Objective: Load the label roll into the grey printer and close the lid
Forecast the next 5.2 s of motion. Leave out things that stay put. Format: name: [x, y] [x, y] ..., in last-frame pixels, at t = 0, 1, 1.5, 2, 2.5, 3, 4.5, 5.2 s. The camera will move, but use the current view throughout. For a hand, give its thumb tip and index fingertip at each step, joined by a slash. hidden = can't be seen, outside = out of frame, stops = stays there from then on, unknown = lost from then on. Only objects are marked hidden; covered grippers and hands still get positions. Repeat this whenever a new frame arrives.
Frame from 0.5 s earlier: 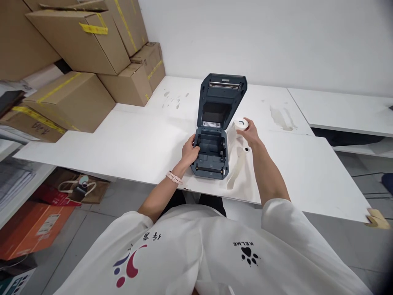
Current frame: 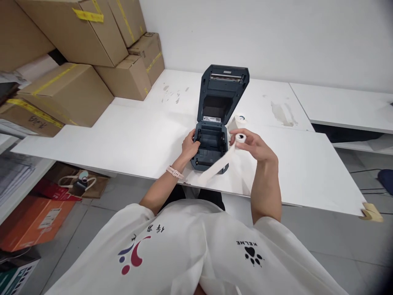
grey printer's hinged lid: [222, 93] [222, 93] [222, 93] [222, 93] [220, 117] [213, 143] [217, 132] [221, 93]
small white label roll: [240, 140] [209, 147] stops
left hand: [198, 144]/[198, 128] [204, 141]/[198, 127] [205, 141]/[198, 126] [205, 164]/[194, 148] [188, 150]/[192, 148] [206, 156]/[201, 146] [186, 148]/[191, 142] [203, 143]/[196, 126]
right hand: [232, 144]/[227, 134] [202, 168]/[199, 157] [202, 169]/[199, 158] [234, 139]/[233, 125] [261, 107]/[233, 106] [219, 153]/[232, 138] [243, 149]/[237, 135] [229, 111]/[238, 92]

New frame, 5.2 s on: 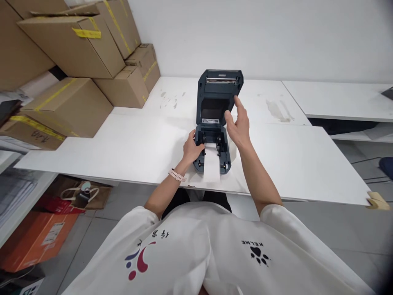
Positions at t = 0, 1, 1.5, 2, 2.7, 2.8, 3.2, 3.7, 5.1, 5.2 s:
grey printer's hinged lid: [218, 96] [218, 97] [218, 97] [218, 97] [218, 97] [218, 97] [218, 97] [218, 97] [213, 144] [213, 144]
large white label roll: [238, 121] [238, 121] [239, 121] [229, 129] [211, 141] [211, 141] [211, 141] [211, 141] hidden hidden
small white label roll: [211, 147] [252, 147] [245, 140] stops
left hand: [204, 146]/[196, 129] [198, 148]/[196, 130] [198, 148]/[196, 130] [197, 148]/[196, 130] [198, 147]/[197, 130] [198, 147]/[197, 131] [201, 144]/[196, 134] [205, 151]/[195, 138] [205, 151]/[194, 142] [207, 154]/[200, 146]
right hand: [227, 113]/[234, 94] [250, 151]/[248, 146] [237, 128]/[242, 114] unknown

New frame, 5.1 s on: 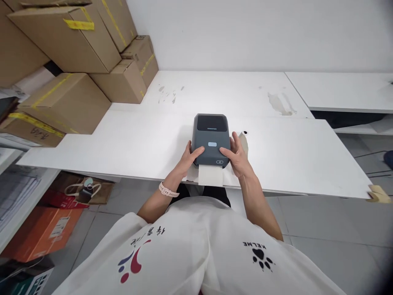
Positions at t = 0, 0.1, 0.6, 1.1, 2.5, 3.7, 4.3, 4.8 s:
grey printer's hinged lid: [211, 138] [211, 138] [212, 139] [211, 141] [217, 87] stops
large white label roll: hidden hidden hidden hidden [208, 134] [234, 115] stops
small white label roll: [244, 134] [244, 134] [244, 134] [244, 134] [244, 134] [244, 134] [206, 140] [208, 140]
left hand: [203, 145]/[193, 137] [205, 148]/[198, 140] [200, 158]/[194, 153] [200, 167]/[193, 177] [196, 141]/[195, 134] [196, 140]/[195, 133] [199, 141]/[195, 132] [204, 138]/[197, 130]
right hand: [219, 148]/[232, 131] [219, 148]/[227, 134] [219, 150]/[225, 136] [213, 144]/[230, 125] [204, 139]/[200, 127] [245, 138]/[242, 129] [208, 140]/[202, 135] [209, 159]/[204, 153]

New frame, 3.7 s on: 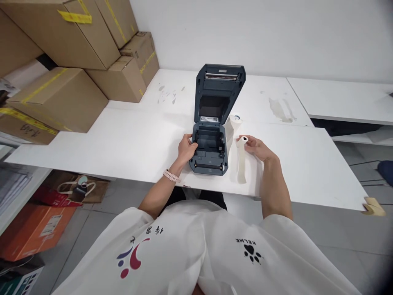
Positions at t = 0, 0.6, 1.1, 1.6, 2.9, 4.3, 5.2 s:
grey printer's hinged lid: [219, 93] [219, 93] [219, 93] [219, 93] [210, 145] [218, 94] [217, 94]
small white label roll: [244, 141] [205, 145] [207, 146] [208, 145] [208, 145] [208, 145] [249, 146]
left hand: [195, 145]/[194, 138] [198, 146]/[194, 136] [203, 143]/[196, 134] [206, 165]/[192, 146] [200, 174]/[200, 184] [200, 146]/[194, 128] [196, 146]/[193, 128]
right hand: [245, 146]/[242, 135] [207, 146]/[201, 140] [208, 167]/[202, 159] [241, 107]/[234, 98] [218, 155]/[231, 138] [230, 98]/[238, 81] [247, 150]/[243, 144]

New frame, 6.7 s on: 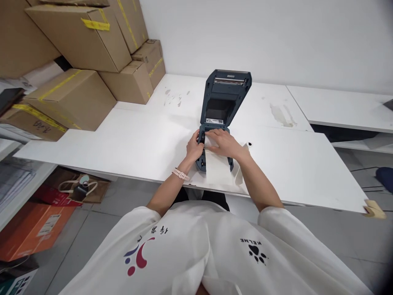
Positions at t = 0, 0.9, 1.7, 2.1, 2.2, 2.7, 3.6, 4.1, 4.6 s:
grey printer's hinged lid: [224, 97] [224, 97] [223, 127] [216, 146] [216, 145] [216, 146] [216, 145] [218, 141] [225, 97]
left hand: [201, 146]/[200, 129] [209, 149]/[200, 137] [194, 149]/[197, 148] [208, 156]/[201, 147] [208, 157]/[202, 149] [206, 172]/[200, 175] [198, 154]/[198, 147] [195, 147]/[199, 141] [203, 146]/[200, 137]
right hand: [209, 149]/[205, 137] [204, 171]/[201, 162] [263, 125]/[232, 120] [225, 155]/[233, 142] [225, 156]/[228, 144] [226, 157]/[230, 144] [226, 153]/[237, 138] [248, 152]/[239, 139] [241, 94]/[254, 75]

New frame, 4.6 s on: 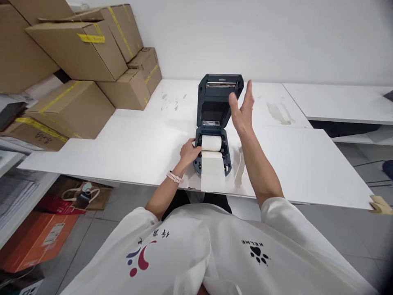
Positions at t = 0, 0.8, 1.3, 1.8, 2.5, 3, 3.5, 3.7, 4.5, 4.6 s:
grey printer's hinged lid: [219, 100] [219, 99] [219, 99] [219, 99] [219, 99] [219, 99] [219, 99] [219, 98] [213, 147] [214, 147]
large white label roll: [211, 143] [249, 117] [239, 124] stops
small white label roll: [247, 145] [247, 145] [247, 145] [222, 137] [210, 146] [210, 147] [211, 147] [211, 147] hidden hidden
left hand: [200, 148]/[197, 140] [198, 148]/[197, 140] [198, 148]/[197, 141] [198, 148]/[197, 141] [205, 147]/[199, 139] [205, 147]/[199, 138] [211, 164]/[197, 147] [210, 164]/[196, 147] [207, 156]/[203, 148] [201, 160]/[197, 154]
right hand: [233, 96]/[245, 77] [245, 128]/[244, 105] [247, 130]/[250, 121] [220, 143]/[213, 135] [212, 165]/[206, 160] [212, 167]/[204, 163] [249, 102]/[250, 87] [251, 71]/[233, 72] [223, 156]/[218, 143] [224, 156]/[218, 145]

